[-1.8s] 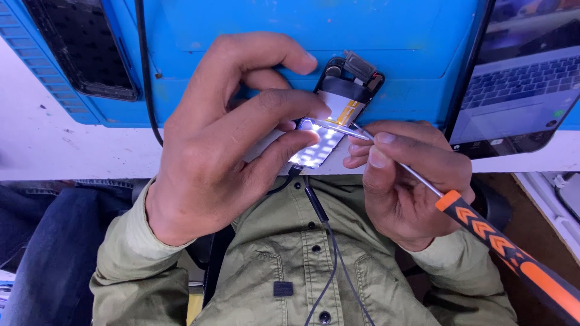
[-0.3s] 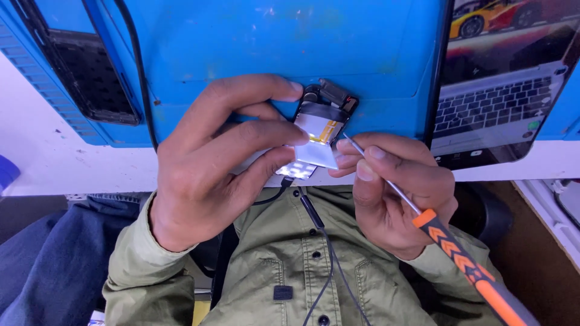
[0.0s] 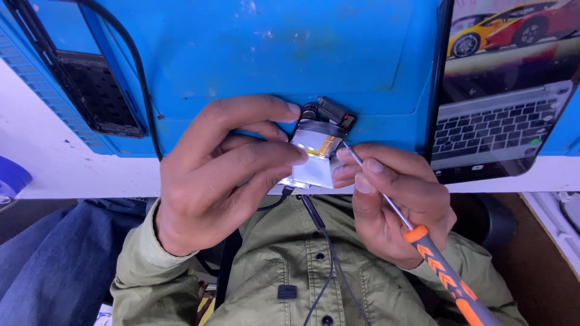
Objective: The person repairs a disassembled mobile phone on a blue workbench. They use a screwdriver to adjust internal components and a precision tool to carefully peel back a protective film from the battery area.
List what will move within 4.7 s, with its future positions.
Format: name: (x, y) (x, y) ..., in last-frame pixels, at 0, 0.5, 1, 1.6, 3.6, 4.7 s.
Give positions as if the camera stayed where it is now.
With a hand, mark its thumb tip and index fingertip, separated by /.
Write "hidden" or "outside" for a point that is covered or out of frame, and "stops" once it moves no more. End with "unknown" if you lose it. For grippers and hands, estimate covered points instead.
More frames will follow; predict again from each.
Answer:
orange and black screwdriver: (421, 241) (426, 235) (435, 225) outside outside outside
silver precision craft knife: hidden hidden hidden hidden outside (390, 305)
disassembled keypad phone: (317, 147) (317, 145) (317, 144) (315, 160) (290, 184) (287, 191)
left hand: (280, 168)/(300, 157) (279, 168)/(301, 157) (275, 164)/(299, 154) (283, 171)/(295, 162) (284, 189)/(286, 165) (277, 198)/(288, 183)
right hand: (366, 183)/(373, 172) (365, 176)/(370, 163) (370, 172)/(374, 155) outside outside (370, 297)/(367, 273)

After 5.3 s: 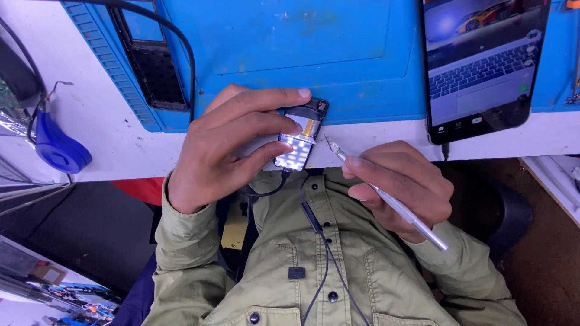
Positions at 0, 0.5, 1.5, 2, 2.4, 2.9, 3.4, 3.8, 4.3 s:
silver precision craft knife: (388, 197) (382, 193) (364, 201) (394, 171) (401, 164) (405, 161) (404, 160) (388, 195) (364, 194)
left hand: (287, 145)/(300, 132) (287, 145)/(297, 133) (284, 142)/(299, 131) (288, 139)/(304, 121) (290, 139)/(305, 118) stops
right hand: (359, 188)/(353, 164) (352, 175)/(344, 155) (338, 180)/(333, 159) (365, 164)/(354, 145) (370, 156)/(358, 142) (375, 151)/(360, 137) (374, 153)/(359, 138) (350, 174)/(350, 158) (333, 175)/(334, 157)

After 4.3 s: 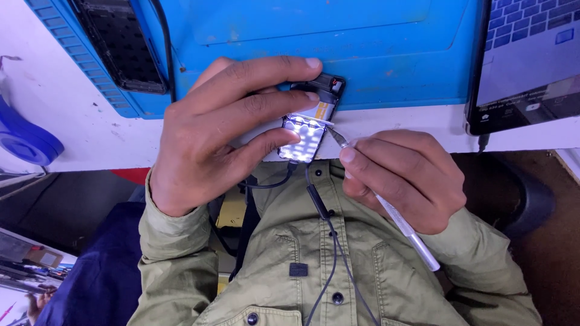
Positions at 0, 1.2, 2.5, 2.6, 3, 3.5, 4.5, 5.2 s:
silver precision craft knife: (384, 201) (386, 197) (400, 194) (400, 193) (404, 191) (405, 192) (386, 187) (365, 194)
right hand: (346, 177)/(347, 154) (347, 169)/(347, 148) (354, 162)/(355, 143) (356, 163)/(356, 143) (359, 156)/(358, 142) (361, 160)/(361, 143) (352, 166)/(354, 146) (341, 163)/(343, 153)

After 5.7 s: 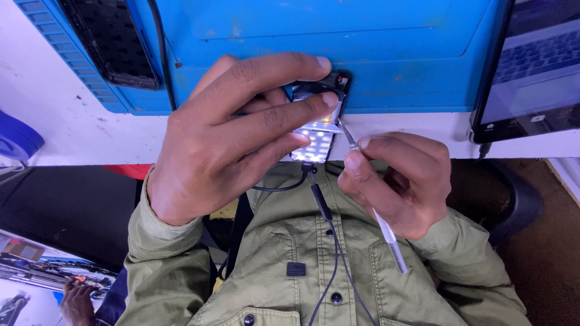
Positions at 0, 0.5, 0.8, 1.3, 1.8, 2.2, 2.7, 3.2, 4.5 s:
silver precision craft knife: (373, 201) (380, 202) (387, 202) (391, 198) (394, 198) (395, 198) (393, 197) (401, 195) (398, 168)
disassembled keypad phone: (320, 117) (320, 117) (320, 118) (321, 116) (321, 116) (321, 116) (321, 117) (321, 115) (314, 103)
left hand: (305, 135)/(328, 106) (297, 134)/(336, 117) (297, 132)/(334, 118) (297, 138)/(335, 119) (299, 139)/(336, 118) (298, 136)/(337, 120) (298, 134)/(336, 121) (302, 134)/(338, 113) (308, 111)/(321, 98)
right hand: (350, 163)/(351, 156) (350, 174)/(360, 155) (353, 174)/(364, 152) (359, 164)/(366, 153) (362, 167)/(368, 153) (361, 168)/(369, 155) (361, 165)/(367, 153) (366, 166)/(372, 146) (363, 146)/(370, 127)

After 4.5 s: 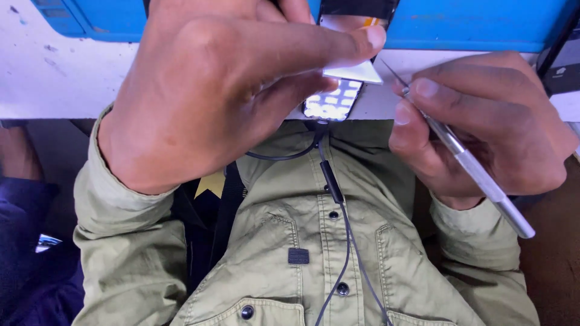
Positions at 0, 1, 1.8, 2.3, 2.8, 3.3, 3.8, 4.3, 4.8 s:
silver precision craft knife: (458, 149) (442, 153) (469, 173) (477, 187) (488, 180) (478, 172) (493, 175) (488, 170) (533, 203)
disassembled keypad phone: (348, 50) (344, 50) (355, 63) (367, 74) (368, 68) (363, 64) (365, 68) (359, 77) (364, 78)
left hand: (336, 63)/(362, 43) (335, 62)/(362, 41) (338, 68)/(386, 49) (349, 95)/(395, 64) (347, 95)/(392, 59) (351, 92)/(390, 47) (351, 94)/(389, 63) (341, 99)/(389, 74) (343, 99)/(398, 73)
right hand: (404, 117)/(426, 90) (395, 118)/(409, 95) (412, 140)/(436, 112) (413, 150)/(445, 120) (422, 127)/(463, 110) (418, 120)/(444, 105) (424, 123)/(455, 108) (426, 116)/(456, 98) (448, 93)/(476, 84)

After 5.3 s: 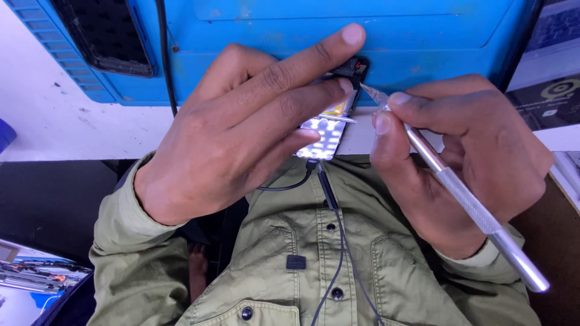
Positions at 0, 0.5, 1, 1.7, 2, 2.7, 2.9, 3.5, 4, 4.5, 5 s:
silver precision craft knife: (453, 185) (449, 215) (318, 212) (309, 196) (307, 197) (310, 197) (312, 198) (338, 208) (346, 196) (352, 196) (338, 198)
disassembled keypad phone: (330, 110) (299, 122) (297, 108) (294, 88) (288, 88) (262, 90) (253, 91) (276, 109) (299, 120) (302, 124) (310, 118)
left hand: (320, 132)/(352, 95) (294, 122)/(332, 89) (283, 105)/(297, 67) (285, 104)/(286, 63) (273, 94)/(279, 71) (243, 98)/(246, 89) (239, 102)/(244, 90) (277, 75)/(249, 101) (259, 65)/(293, 58) (280, 63)/(270, 69) (274, 66)/(280, 77)
right hand: (388, 114)/(407, 106) (386, 152)/(417, 127) (288, 159)/(293, 151) (284, 148)/(285, 133) (284, 146)/(285, 130) (283, 125)/(289, 132) (290, 121)/(287, 130) (328, 196)/(320, 166) (311, 161)/(327, 166) (308, 163)/(330, 168) (307, 160)/(318, 173)

